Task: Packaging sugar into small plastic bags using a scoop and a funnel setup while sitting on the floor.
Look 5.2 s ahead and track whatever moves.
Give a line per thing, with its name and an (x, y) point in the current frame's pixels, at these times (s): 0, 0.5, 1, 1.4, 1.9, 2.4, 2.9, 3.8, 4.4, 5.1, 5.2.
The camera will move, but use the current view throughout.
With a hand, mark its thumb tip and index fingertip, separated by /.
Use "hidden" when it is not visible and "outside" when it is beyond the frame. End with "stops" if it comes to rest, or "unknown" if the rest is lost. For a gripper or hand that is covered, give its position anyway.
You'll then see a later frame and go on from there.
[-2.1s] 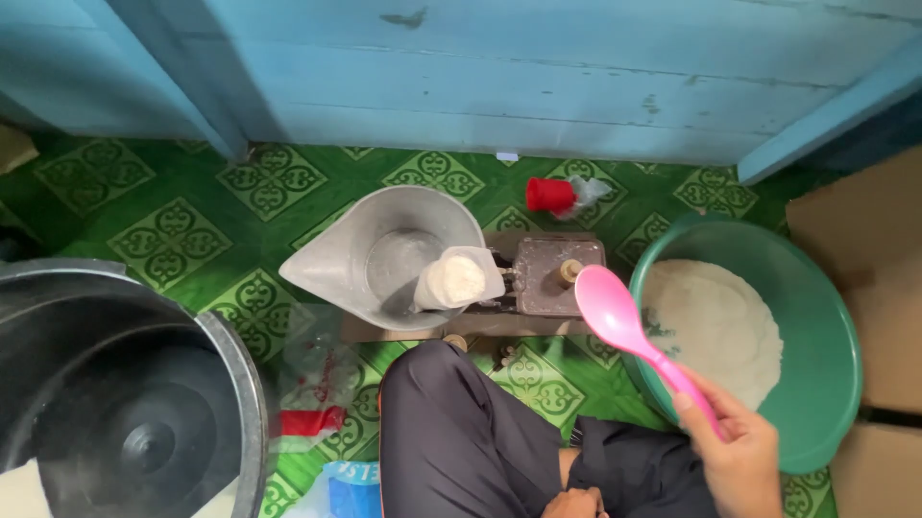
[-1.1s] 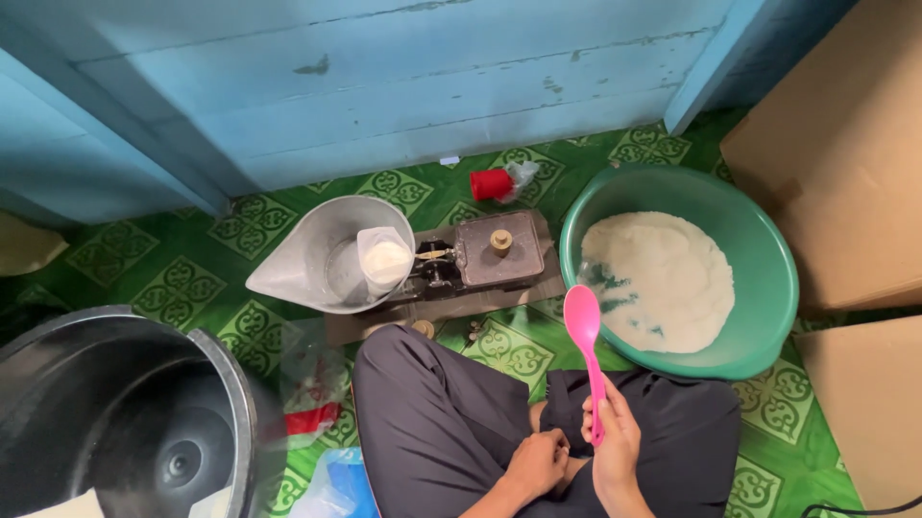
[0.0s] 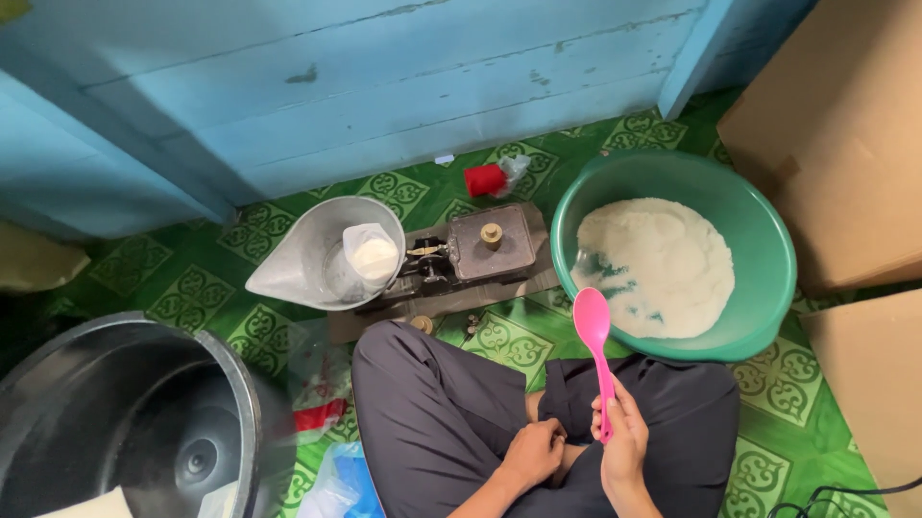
pink plastic spoon: (598, 350) (613, 346) (625, 333) (629, 303) (621, 287) (613, 288) (614, 262) (636, 262) (635, 274) (525, 279) (491, 279)
left hand: (556, 442)/(560, 439) (563, 433)/(572, 421) (574, 375)/(560, 381) (573, 372)/(564, 379) (577, 377)/(569, 373) (581, 381)/(571, 371) (581, 382)/(570, 371) (579, 386)/(569, 374) (573, 389)/(560, 382) (413, 375)/(400, 348) (409, 373)/(393, 347)
right hand: (609, 402)/(606, 377) (621, 400)/(619, 374) (632, 380)/(632, 358) (632, 346)/(637, 323) (638, 306)/(633, 299) (630, 312)/(622, 303) (634, 288)/(625, 273) (647, 289)/(654, 276) (665, 298)/(667, 280) (564, 300)/(563, 272) (527, 302)/(526, 272)

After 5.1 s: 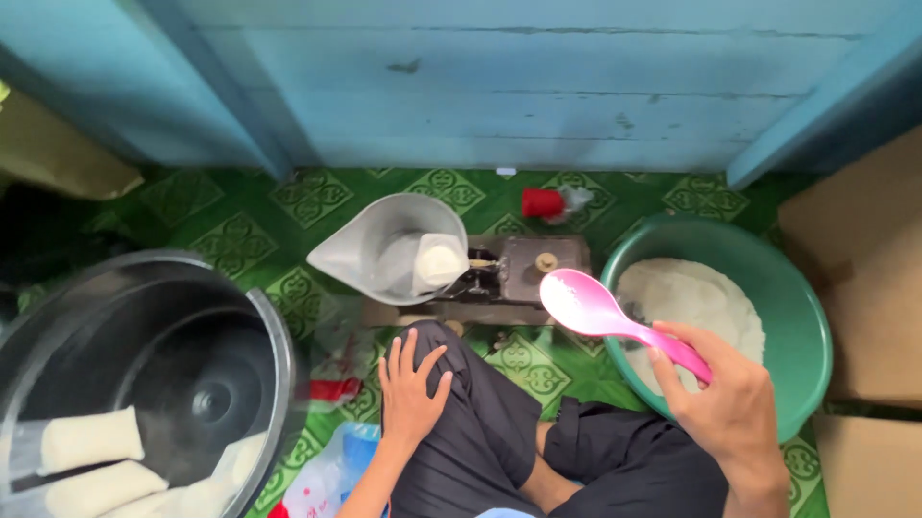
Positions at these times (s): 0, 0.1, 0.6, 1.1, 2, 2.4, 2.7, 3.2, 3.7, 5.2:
pink plastic spoon: (618, 324) (581, 315) (503, 270) (451, 271) (433, 263) (439, 262) (442, 259) (440, 265) (439, 267) (459, 259)
left hand: (448, 378)/(441, 347) (445, 375)/(435, 344) (426, 369)/(427, 350) (420, 367)/(425, 349) stops
right hand: (658, 357)/(663, 328) (617, 349)/(623, 318) (539, 290)/(542, 264) (481, 277)/(479, 262) (455, 264)/(461, 255) (464, 265)/(469, 254) (464, 261)/(474, 254) (464, 268)/(471, 258) (464, 270)/(470, 261) (487, 267)/(494, 248)

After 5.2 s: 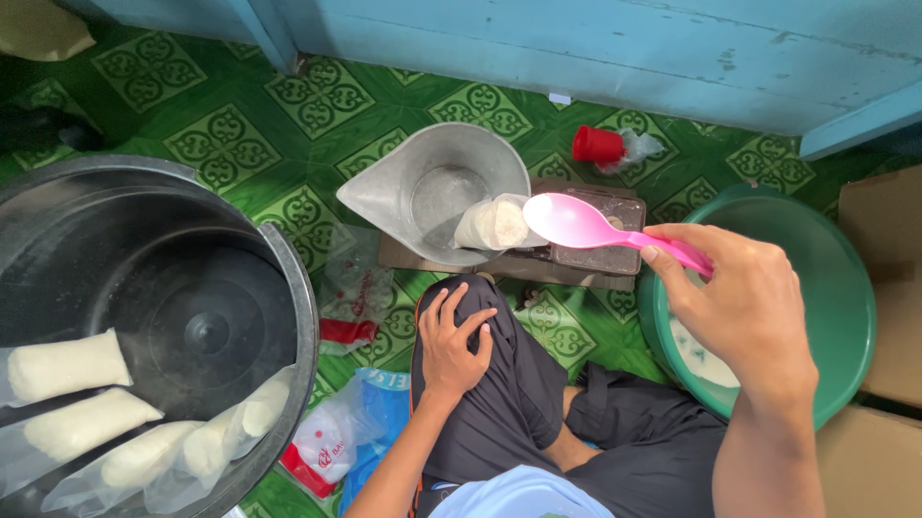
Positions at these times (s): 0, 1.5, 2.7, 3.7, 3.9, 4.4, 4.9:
pink plastic spoon: (608, 235) (608, 240) hidden (697, 351) (706, 345) (710, 343) (738, 335)
right hand: (654, 254)/(662, 229) (652, 258)/(657, 237) (765, 318)/(771, 294) (706, 372)/(708, 367) (714, 370)/(719, 363) (715, 374)/(722, 362) (736, 394)/(769, 376)

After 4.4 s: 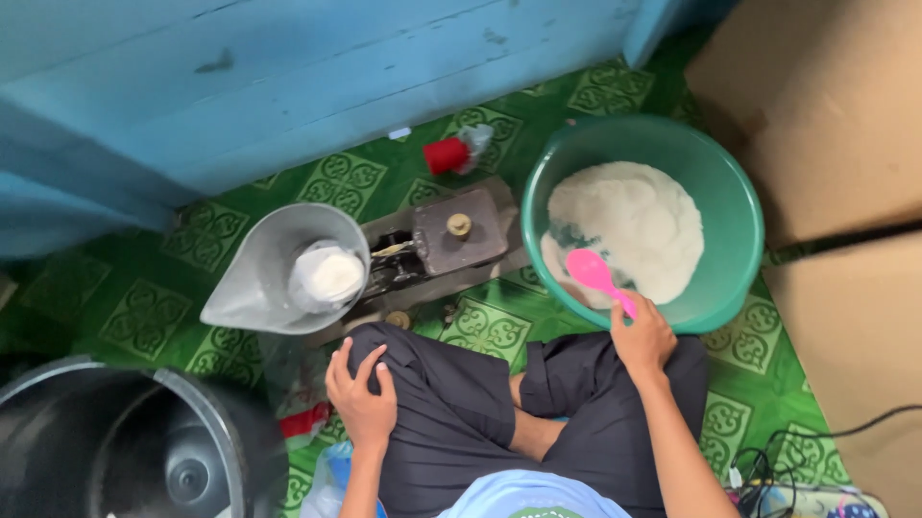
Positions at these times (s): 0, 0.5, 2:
pink plastic spoon: (605, 282) (606, 266) (337, 288)
left hand: (382, 369)/(382, 350) (373, 372)/(372, 354) (359, 380)/(358, 360)
right hand: (622, 308)/(624, 293) (628, 321)/(648, 290) (371, 298)/(365, 286)

